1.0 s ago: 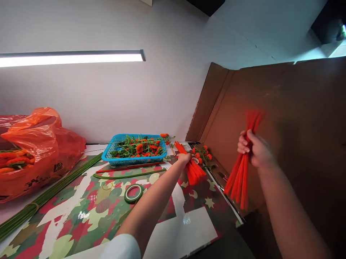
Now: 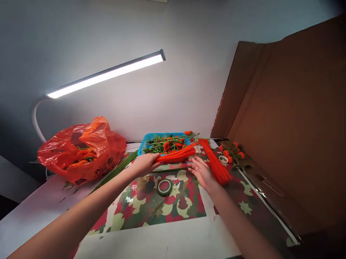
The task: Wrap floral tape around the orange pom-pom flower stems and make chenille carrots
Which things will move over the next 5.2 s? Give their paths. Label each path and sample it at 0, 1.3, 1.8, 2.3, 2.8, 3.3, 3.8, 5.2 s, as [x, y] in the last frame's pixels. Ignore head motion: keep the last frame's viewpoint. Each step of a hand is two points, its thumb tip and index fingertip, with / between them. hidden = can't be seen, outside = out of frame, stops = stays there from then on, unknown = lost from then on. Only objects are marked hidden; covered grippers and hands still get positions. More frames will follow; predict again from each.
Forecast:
small bundle of orange pipe cleaners: [174, 155] [167, 164] stops
single orange pipe cleaner: [172, 165] [172, 165] [169, 178] [180, 176] [175, 211] [189, 194] [183, 160] [187, 190]
single orange pipe cleaner: hidden hidden [150, 170] [157, 187] [169, 221] [169, 208] [160, 169] [164, 190]
left hand: [163, 163]/[158, 165] [152, 163]/[154, 163] [152, 162]/[153, 164] [168, 190]/[158, 199] [177, 181]/[176, 179] [166, 161]/[164, 165] [154, 167]/[158, 165] [168, 188]/[168, 189]
right hand: [192, 159]/[196, 158] [181, 182]/[177, 181] [176, 182]/[174, 178] [177, 177]/[176, 169] [169, 185]/[169, 198] [185, 169]/[178, 175] [193, 164]/[190, 165] [168, 190]/[169, 195]

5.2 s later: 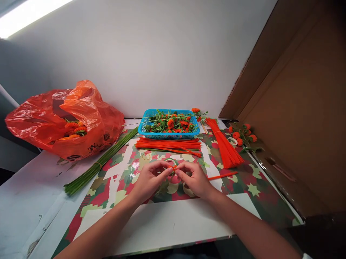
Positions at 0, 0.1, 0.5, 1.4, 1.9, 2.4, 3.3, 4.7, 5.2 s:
single orange pipe cleaner: [210, 178] [210, 179] [217, 180] [218, 180] [221, 182] [216, 168] [215, 166] [213, 161] [211, 167]
single orange pipe cleaner: [170, 170] [170, 171] [171, 172] [172, 173] [135, 167] [133, 167] [129, 172] [109, 208] [132, 176]
left hand: [174, 169]/[173, 169] [174, 169]/[173, 170] [174, 174]/[174, 177] [174, 173]/[172, 175] [174, 167]/[174, 170] [172, 168]/[173, 170] [170, 170]/[172, 171] [172, 172]/[175, 171] [174, 174]/[171, 180]
right hand: [174, 170]/[174, 175] [174, 170]/[175, 176] [179, 171]/[181, 180] [176, 170]/[180, 178] [177, 164]/[177, 173] [174, 167]/[175, 171] [174, 165]/[179, 173] [178, 167]/[181, 172] [179, 172]/[178, 177]

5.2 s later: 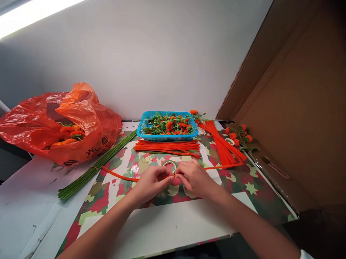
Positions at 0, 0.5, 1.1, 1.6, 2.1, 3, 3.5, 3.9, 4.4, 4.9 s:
single orange pipe cleaner: [211, 168] [215, 177] [212, 172] [211, 174] [209, 168] [211, 175] [212, 176] [214, 176] [214, 176] [210, 173]
single orange pipe cleaner: [132, 180] [135, 176] [131, 182] [125, 192] [101, 219] [127, 189] [126, 190] [127, 191] [126, 192] [124, 195]

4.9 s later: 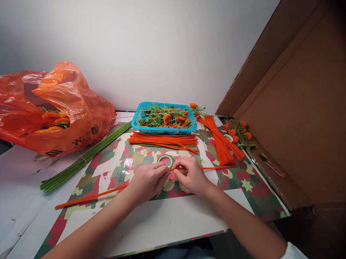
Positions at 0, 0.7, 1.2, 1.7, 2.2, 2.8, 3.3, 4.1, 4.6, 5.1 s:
single orange pipe cleaner: [207, 169] [218, 167] [211, 150] [198, 153] [194, 140] [187, 148] [189, 146] [190, 147] [189, 147] [192, 143]
single orange pipe cleaner: [115, 190] [116, 190] [118, 187] [102, 203] [104, 205] [103, 208] [109, 204] [100, 210] [102, 209] [107, 205]
short thin green stem: [178, 145] [178, 145] [178, 145] [184, 151] [192, 159] [161, 189] stops
left hand: [167, 171]/[168, 177] [171, 178]/[172, 180] [172, 178]/[173, 183] [168, 177]/[166, 180] [171, 165]/[170, 170] [172, 169]/[170, 177] [170, 170]/[167, 177] stops
right hand: [176, 171]/[174, 173] [186, 174]/[188, 183] [189, 165]/[190, 171] [181, 163]/[180, 165] [173, 165]/[172, 166] [173, 166]/[172, 170] stops

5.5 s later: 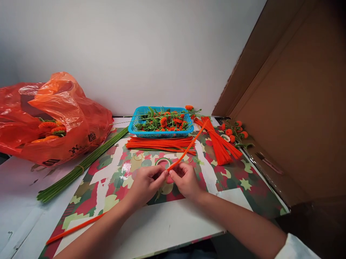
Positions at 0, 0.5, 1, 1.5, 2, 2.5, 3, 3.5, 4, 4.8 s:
single orange pipe cleaner: [191, 145] [193, 147] [198, 149] [188, 146] [193, 147] [195, 146] [189, 145] [202, 146] [197, 144] [183, 141]
single orange pipe cleaner: [103, 215] [83, 228] [99, 219] [83, 231] [66, 242] [134, 208] [134, 208] [79, 236] [58, 251] [129, 211]
left hand: [168, 171]/[165, 183] [168, 169]/[164, 179] [165, 171]/[167, 171] [169, 169]/[168, 178] [169, 169]/[165, 178] [168, 170]/[162, 179] [166, 168]/[166, 178] [170, 172]/[169, 173] [169, 170]/[168, 177] [170, 172]/[167, 181]

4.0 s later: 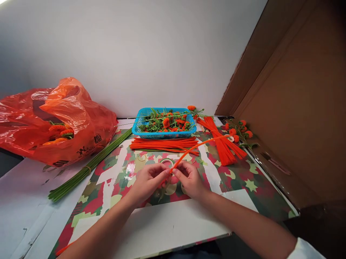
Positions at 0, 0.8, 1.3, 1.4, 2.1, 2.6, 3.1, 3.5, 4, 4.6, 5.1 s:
single orange pipe cleaner: [200, 145] [186, 141] [193, 138] [196, 140] [188, 144] [190, 146] [197, 144] [200, 153] [202, 150] [204, 150] [201, 148]
single orange pipe cleaner: [68, 248] [134, 211] [135, 212] [135, 212] [64, 251] [59, 254] [142, 206] [102, 221] [61, 251] [134, 207] [57, 251]
left hand: [172, 171]/[171, 177] [173, 173]/[171, 182] [172, 174]/[168, 182] [171, 175]/[168, 180] [171, 173]/[168, 179] [171, 176]/[167, 180] [169, 175]/[166, 180] [167, 175]/[165, 182] [169, 177]/[167, 181] [170, 180]/[165, 185] [172, 173]/[169, 179]
right hand: [173, 169]/[172, 171] [171, 171]/[170, 175] [172, 171]/[171, 176] [172, 171]/[170, 175] [172, 171]/[170, 173] [172, 173]/[171, 174] [172, 173]/[170, 174] [171, 170]/[170, 173] [171, 172]/[170, 176] [171, 177]/[169, 182] [176, 166]/[172, 173]

